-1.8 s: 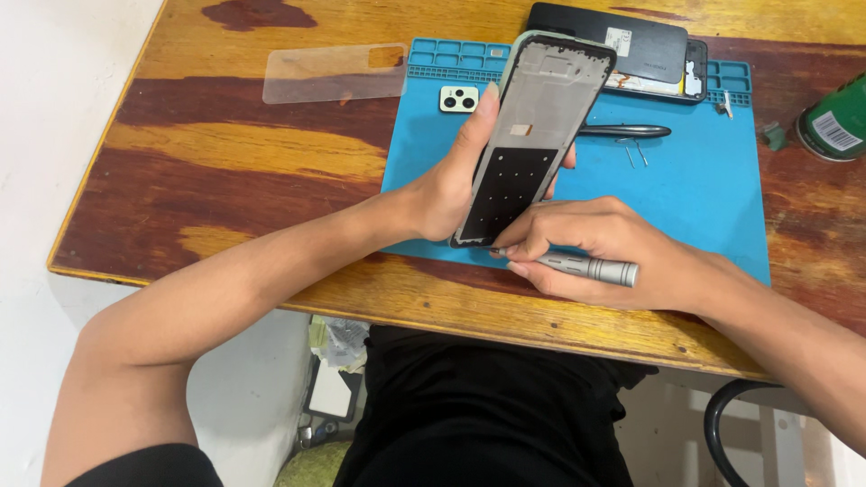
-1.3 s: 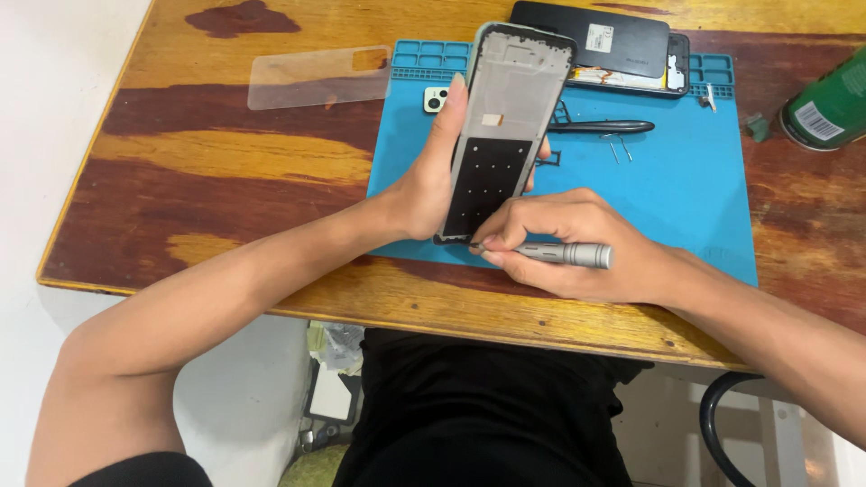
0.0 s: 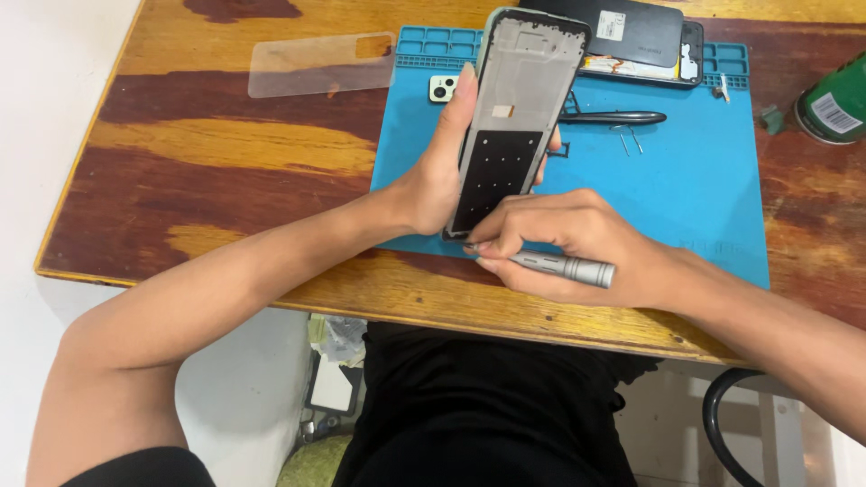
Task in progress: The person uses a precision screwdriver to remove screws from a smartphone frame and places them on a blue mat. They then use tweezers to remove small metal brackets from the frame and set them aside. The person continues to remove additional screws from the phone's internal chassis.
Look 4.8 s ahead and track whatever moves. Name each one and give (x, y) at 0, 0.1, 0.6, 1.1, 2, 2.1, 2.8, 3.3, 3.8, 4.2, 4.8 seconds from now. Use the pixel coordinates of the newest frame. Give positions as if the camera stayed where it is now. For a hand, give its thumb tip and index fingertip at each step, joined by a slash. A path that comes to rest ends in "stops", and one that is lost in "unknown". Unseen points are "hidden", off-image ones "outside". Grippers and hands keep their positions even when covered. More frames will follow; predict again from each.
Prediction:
smartphone frame with black and silver interior: (514, 126) (518, 128) (509, 123) (512, 122) (511, 122) (510, 121) (516, 121) (516, 122) (516, 132) (497, 229) (515, 202)
silver precision screwdriver: (541, 262) (554, 259) (540, 243) (551, 240) (545, 250) (540, 249) (541, 248) (547, 245) (716, 125) (592, 182) (633, 149)
left hand: (454, 74)/(558, 127) (459, 75)/(562, 123) (456, 66)/(553, 119) (454, 65)/(550, 131) (453, 71)/(550, 117) (452, 67)/(552, 117) (459, 66)/(558, 128) (459, 69)/(557, 117) (458, 54)/(574, 139) (513, 94)/(540, 211) (454, 258)/(499, 144)
right hand: (495, 272)/(505, 264) (504, 271)/(514, 261) (492, 245)/(503, 243) (508, 255)/(512, 248) (495, 261)/(508, 253) (494, 259)/(507, 252) (489, 258)/(503, 255) (497, 248)/(511, 242) (666, 66)/(674, 48) (542, 186)/(546, 160) (581, 139)/(591, 103)

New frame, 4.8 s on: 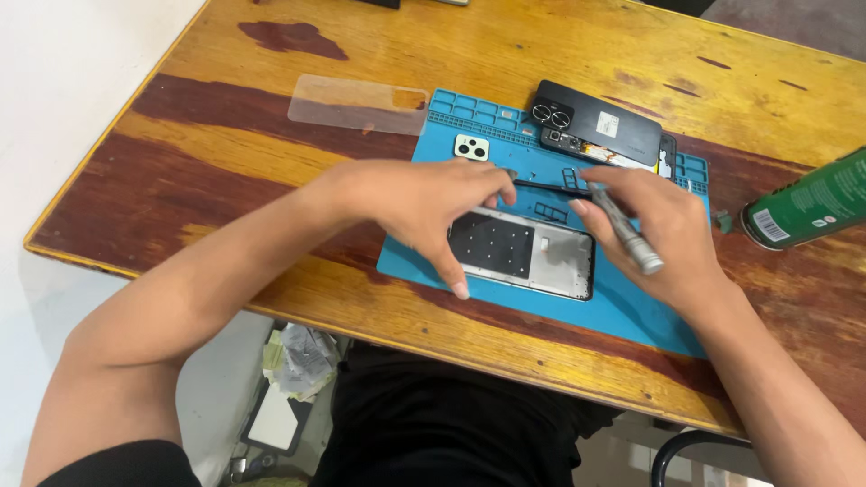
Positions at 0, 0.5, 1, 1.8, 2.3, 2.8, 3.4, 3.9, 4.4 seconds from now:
silver precision screwdriver: (618, 223) (558, 248) (520, 238) (516, 239) (516, 239) (505, 249) (525, 213) (522, 208) (514, 228)
left hand: (457, 293)/(508, 201) (430, 277)/(462, 192) (427, 267)/(457, 197) (429, 268)/(456, 199) stops
right hand: (578, 208)/(590, 181) (557, 267)/(541, 214) (511, 251)/(496, 219) (510, 251)/(491, 223) (509, 252)/(492, 225) (490, 257)/(479, 230) (515, 217)/(500, 203) (507, 210)/(495, 193) (500, 235)/(490, 209)

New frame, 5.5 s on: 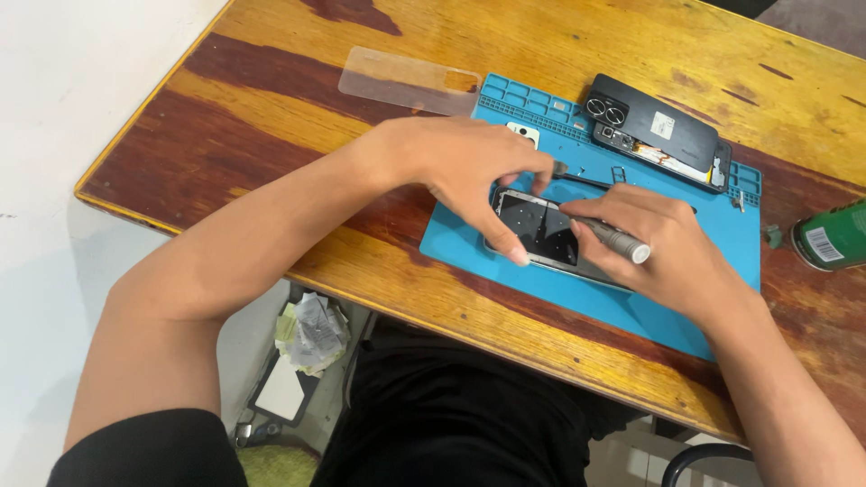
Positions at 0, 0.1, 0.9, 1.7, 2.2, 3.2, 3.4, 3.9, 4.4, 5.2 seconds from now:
silver precision screwdriver: (601, 231) (601, 233) (637, 234) (666, 228) (680, 223) (695, 220) (693, 220) (695, 224) (692, 222) (717, 220)
left hand: (501, 265)/(525, 189) (505, 273)/(546, 194) (506, 270)/(540, 197) (513, 268)/(537, 199) (513, 268)/(533, 198) (514, 270)/(538, 199) (514, 271)/(538, 199) (511, 271)/(534, 200) (510, 269)/(535, 198) (512, 242)/(546, 177)
right hand: (575, 236)/(569, 210) (575, 239)/(565, 211) (607, 237)/(594, 214) (637, 220)/(630, 223) (667, 224)/(651, 223) (677, 221)/(670, 226) (678, 221)/(670, 227) (674, 224)/(664, 225) (677, 220)/(669, 225) (694, 200)/(685, 209)

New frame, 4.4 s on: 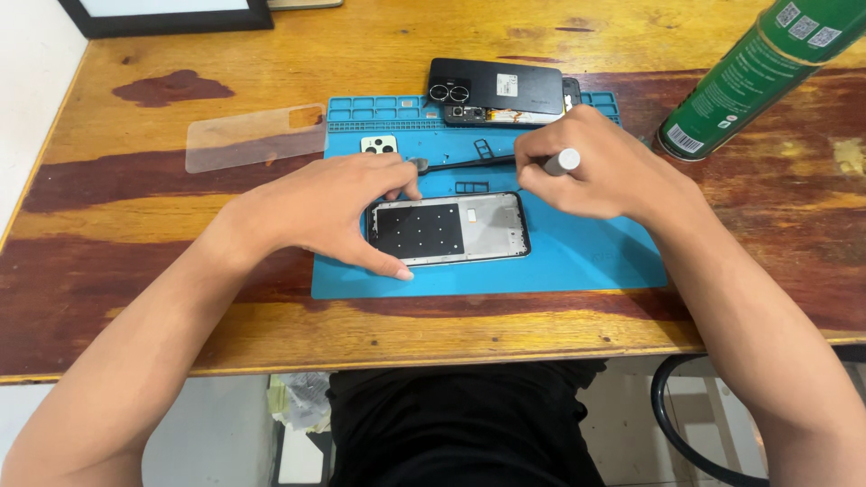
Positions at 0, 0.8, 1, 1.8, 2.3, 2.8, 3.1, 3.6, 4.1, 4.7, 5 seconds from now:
smartphone frame with black and silver interior: (449, 229) (437, 220) (425, 198) (358, 156) (359, 165) (360, 166) (361, 168) (358, 165) (356, 163) (367, 163) (369, 175)
silver precision screwdriver: (548, 169) (565, 160) (567, 161) (463, 231) (460, 239) (463, 239) (464, 241) (412, 258) (408, 267) (379, 263) (411, 210)
left hand: (400, 278)/(402, 200) (387, 254)/(396, 180) (384, 236)/(383, 136) (295, 98)/(407, 101) (277, 90)/(412, 124) (279, 94)/(414, 132) (280, 98)/(416, 133) (270, 89)/(410, 129) (265, 88)/(407, 125) (291, 91)/(417, 126) (310, 112)/(420, 122)
right hand: (533, 172)/(532, 178) (537, 150)/(537, 159) (540, 152)/(538, 164) (443, 251)/(435, 235) (444, 252)/(425, 238) (446, 254)/(428, 238) (445, 257)/(427, 240) (398, 274)/(371, 252) (390, 287)/(364, 262) (395, 286)/(354, 265) (405, 229)/(372, 210)

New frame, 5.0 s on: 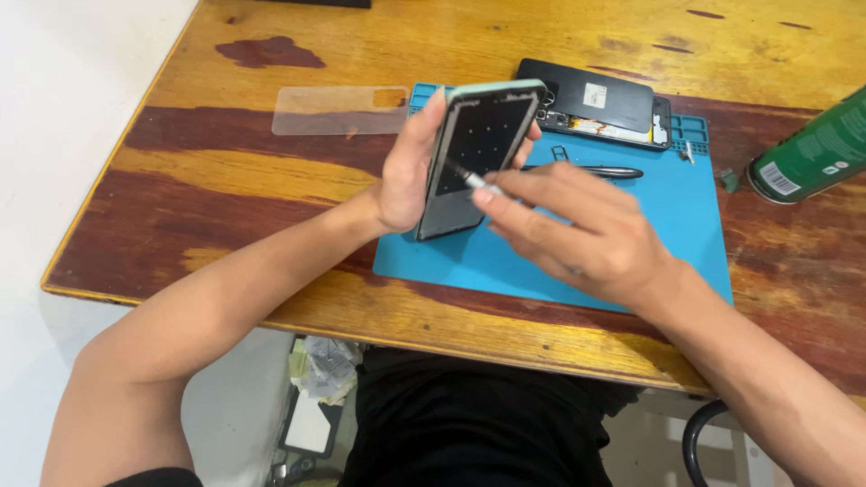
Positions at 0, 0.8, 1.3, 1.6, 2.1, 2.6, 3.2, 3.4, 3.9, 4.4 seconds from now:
smartphone frame with black and silver interior: (468, 162) (470, 181) (480, 202) (483, 200) (479, 201) (485, 205) (486, 215) (485, 216) (482, 224) (482, 225)
silver precision screwdriver: (511, 202) (546, 229) (504, 259) (499, 257) (497, 262) (506, 265) (517, 264) (522, 258) (562, 206) (564, 201)
left hand: (431, 92)/(525, 118) (447, 81)/(531, 146) (466, 100)/(526, 167) (468, 97)/(525, 172) (467, 94)/(540, 170) (475, 95)/(548, 167) (473, 107)/(540, 179) (473, 103)/(542, 180) (479, 110)/(543, 213) (476, 111)/(539, 214)
right hand: (497, 220)/(478, 195) (522, 222)/(516, 197) (482, 253)/(465, 219) (479, 255)/(460, 223) (484, 260)/(460, 226) (487, 264)/(466, 225) (498, 263)/(475, 225) (503, 261)/(479, 225) (539, 205)/(525, 163) (543, 191)/(537, 153)

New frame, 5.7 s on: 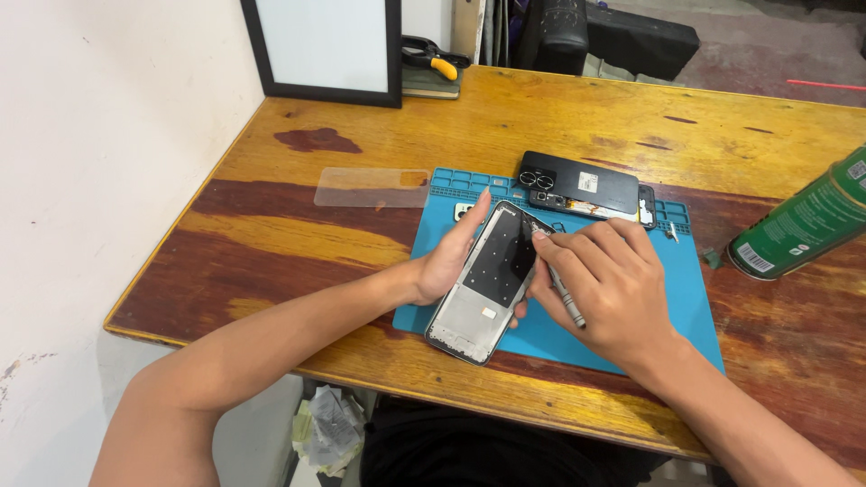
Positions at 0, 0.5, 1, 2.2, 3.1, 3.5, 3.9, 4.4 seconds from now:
smartphone frame with black and silver interior: (490, 283) (493, 280) (496, 280) (455, 176) (504, 259) (459, 256) (467, 263) (470, 267)
silver precision screwdriver: (555, 277) (619, 243) (607, 233) (545, 360) (577, 273) (565, 273) (587, 256) (576, 263)
left hand: (482, 190)/(541, 270) (474, 184)/(555, 266) (476, 182)/(557, 268) (424, 125)/(428, 130) (476, 239)/(512, 188) (485, 166)/(534, 216) (489, 179)/(537, 219) (493, 183)/(532, 227)
right hand: (540, 266)/(541, 238) (602, 223)/(604, 204) (586, 216)/(586, 203) (509, 383)/(495, 331) (565, 274)/(552, 259) (559, 269)/(553, 259) (584, 274)/(578, 256) (562, 273)/(560, 256)

